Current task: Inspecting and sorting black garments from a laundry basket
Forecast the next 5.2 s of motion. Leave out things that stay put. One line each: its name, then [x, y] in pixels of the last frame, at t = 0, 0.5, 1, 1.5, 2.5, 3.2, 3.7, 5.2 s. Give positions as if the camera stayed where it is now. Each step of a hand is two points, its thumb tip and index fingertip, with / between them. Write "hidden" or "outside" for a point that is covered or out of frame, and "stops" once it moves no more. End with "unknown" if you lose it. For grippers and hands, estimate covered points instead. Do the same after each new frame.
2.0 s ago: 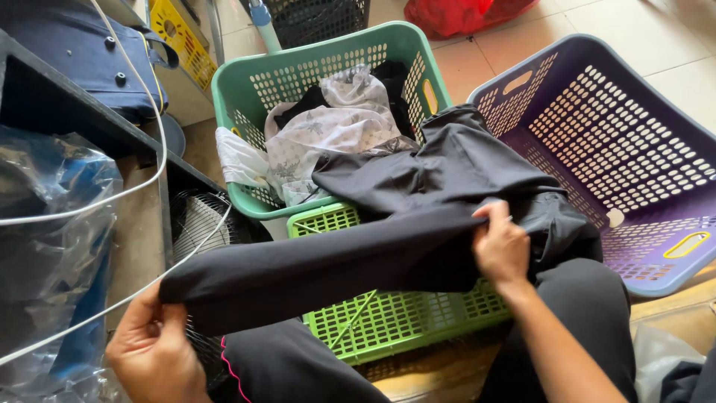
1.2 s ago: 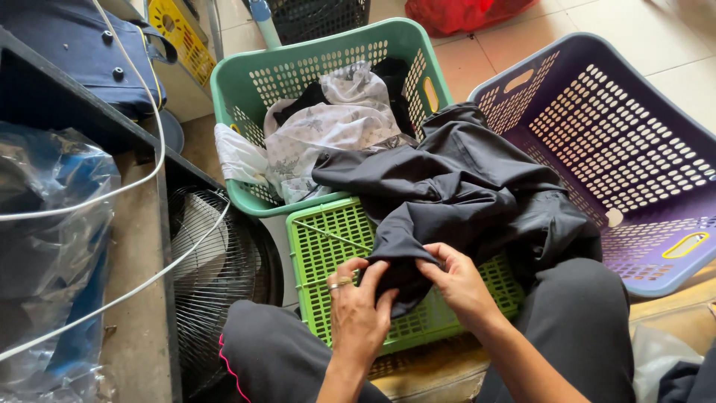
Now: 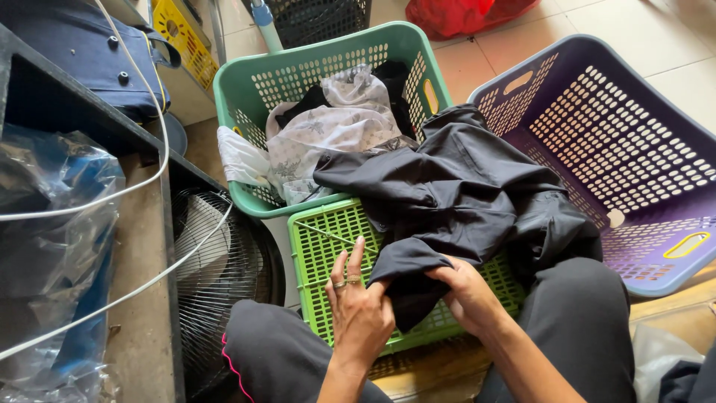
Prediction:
black long-sleeved shirt: [459, 204] [461, 204] [456, 207] [456, 208] [455, 208] [457, 207] [451, 198] [440, 195]
left hand: [383, 296]/[382, 293] [377, 295]/[384, 277] [314, 285]/[312, 264] [386, 299]/[381, 288] [318, 286]/[308, 257] [269, 250]/[250, 209] [448, 286]/[451, 235] [373, 239]/[376, 226]
right hand: [428, 271]/[413, 260] [418, 283]/[410, 248] [430, 268]/[430, 249] [411, 270]/[395, 270] [458, 283]/[442, 266] [481, 274]/[472, 256] [523, 257]/[516, 248] [429, 291]/[428, 281]

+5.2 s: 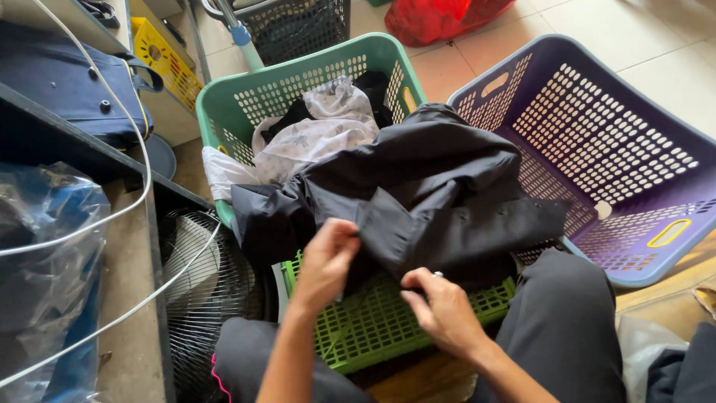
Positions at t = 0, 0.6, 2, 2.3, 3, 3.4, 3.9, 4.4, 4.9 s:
black long-sleeved shirt: [414, 201] [382, 223] [387, 228] [389, 226] [392, 233] [389, 227] [392, 228] [375, 227] [383, 202]
left hand: [351, 250]/[353, 236] [297, 282]/[298, 274] [432, 310]/[431, 308] [433, 289]/[426, 273] [366, 255]/[368, 242] [395, 272]/[385, 250] [383, 287]/[390, 271] [266, 267]/[258, 247] [375, 248]/[371, 246]
right hand: [410, 297]/[408, 287] [419, 272]/[422, 231] [434, 262]/[448, 249] [474, 271]/[466, 264] [456, 281]/[455, 273] [431, 298]/[442, 297] [458, 295]/[456, 245] [528, 196]/[518, 187] [437, 197]/[437, 194]

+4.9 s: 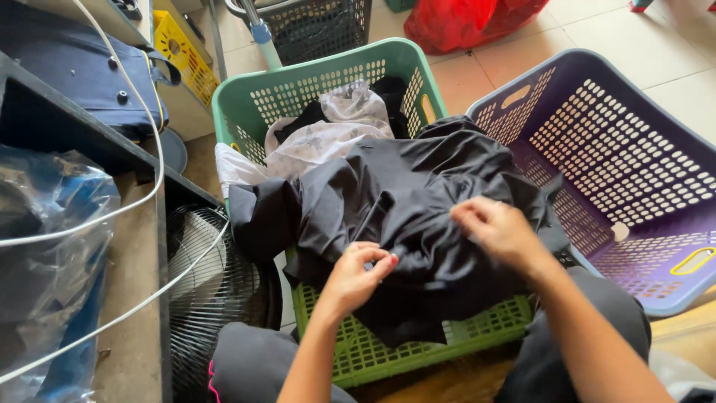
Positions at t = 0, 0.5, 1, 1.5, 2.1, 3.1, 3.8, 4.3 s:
black long-sleeved shirt: [403, 218] [411, 214] [411, 213] [418, 218] [417, 215] [418, 222] [410, 201] [412, 200]
left hand: [392, 266]/[386, 263] [377, 224]/[379, 224] [383, 240]/[383, 238] [411, 248]/[388, 256] [390, 258]/[385, 245] [325, 225]/[320, 204] [394, 247]/[391, 232] [421, 261]/[404, 266]
right hand: [460, 217]/[459, 213] [451, 247]/[440, 201] [433, 265]/[438, 235] [462, 208]/[457, 199] [424, 234]/[410, 238] [419, 271]/[410, 250] [465, 202]/[466, 182] [450, 226]/[442, 194]

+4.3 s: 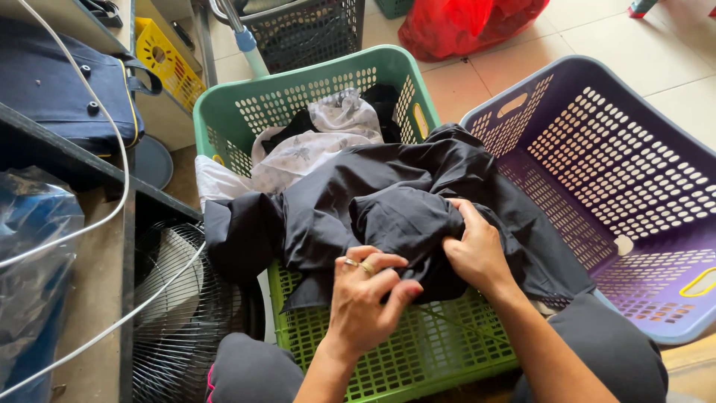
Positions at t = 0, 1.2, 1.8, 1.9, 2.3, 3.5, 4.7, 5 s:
left hand: [419, 286]/[401, 292] [390, 268]/[380, 254] [370, 276]/[363, 252] [369, 275]/[364, 249] [328, 245]/[332, 238] [386, 275]/[389, 263] [390, 253]/[385, 249] [395, 270]/[387, 270]
right hand: [451, 243]/[442, 207] [441, 258]/[410, 209] [418, 270]/[398, 229] [436, 230]/[428, 212] [410, 276]/[442, 209] [447, 262]/[429, 213] [439, 265]/[408, 227] [438, 272]/[402, 233]

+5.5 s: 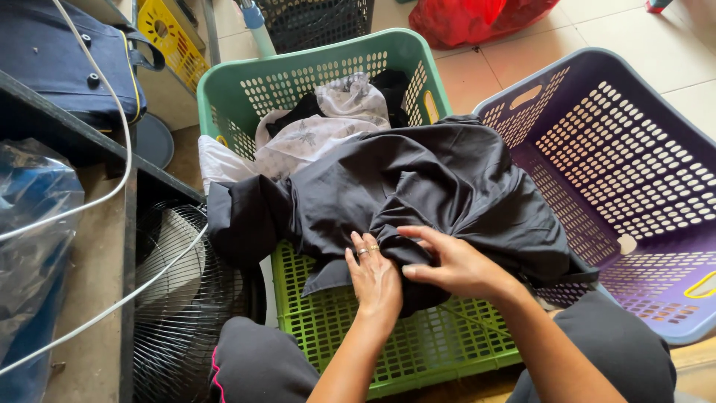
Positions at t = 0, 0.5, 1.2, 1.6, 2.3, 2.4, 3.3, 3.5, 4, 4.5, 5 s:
left hand: [379, 270]/[374, 249] [361, 255]/[370, 227] [395, 245]/[395, 238] [387, 254]/[389, 245] [399, 263]/[402, 252] [390, 268]/[394, 260] [357, 239]/[359, 221] [329, 234]/[326, 221] [410, 256]/[414, 248] [412, 258]/[411, 254] [401, 257]/[397, 261]
right hand: [416, 265]/[397, 231] [503, 218]/[485, 203] [414, 245]/[422, 213] [467, 241]/[447, 213] [433, 240]/[418, 211] [424, 244]/[409, 215] [450, 251]/[441, 242] [526, 199]/[519, 188] [412, 256]/[420, 209] [451, 230]/[440, 197] [419, 247]/[411, 218]

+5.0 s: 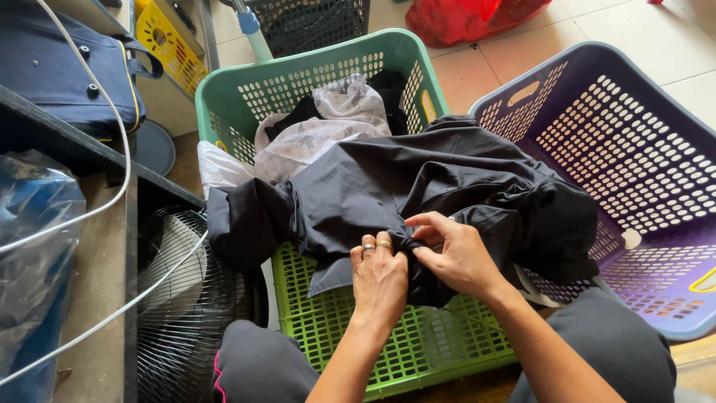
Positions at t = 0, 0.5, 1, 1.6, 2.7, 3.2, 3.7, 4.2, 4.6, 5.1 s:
black long-sleeved shirt: [414, 204] [417, 207] [418, 205] [420, 207] [416, 207] [416, 209] [414, 216] [406, 220] [408, 223] [379, 223]
left hand: [402, 260]/[398, 263] [338, 230]/[339, 217] [366, 231]/[365, 216] [325, 218]/[330, 216] [344, 226]/[340, 221] [354, 240]/[340, 233] [211, 239]/[192, 238] [129, 271]/[110, 262] [286, 255]/[263, 220] [287, 250]/[302, 232]
right hand: [419, 249]/[410, 221] [450, 242]/[442, 230] [434, 222]/[435, 209] [429, 234]/[424, 227] [434, 239]/[430, 231] [421, 247]/[422, 228] [465, 279]/[459, 214] [461, 250]/[462, 222] [454, 243]/[444, 224] [436, 262]/[425, 224]

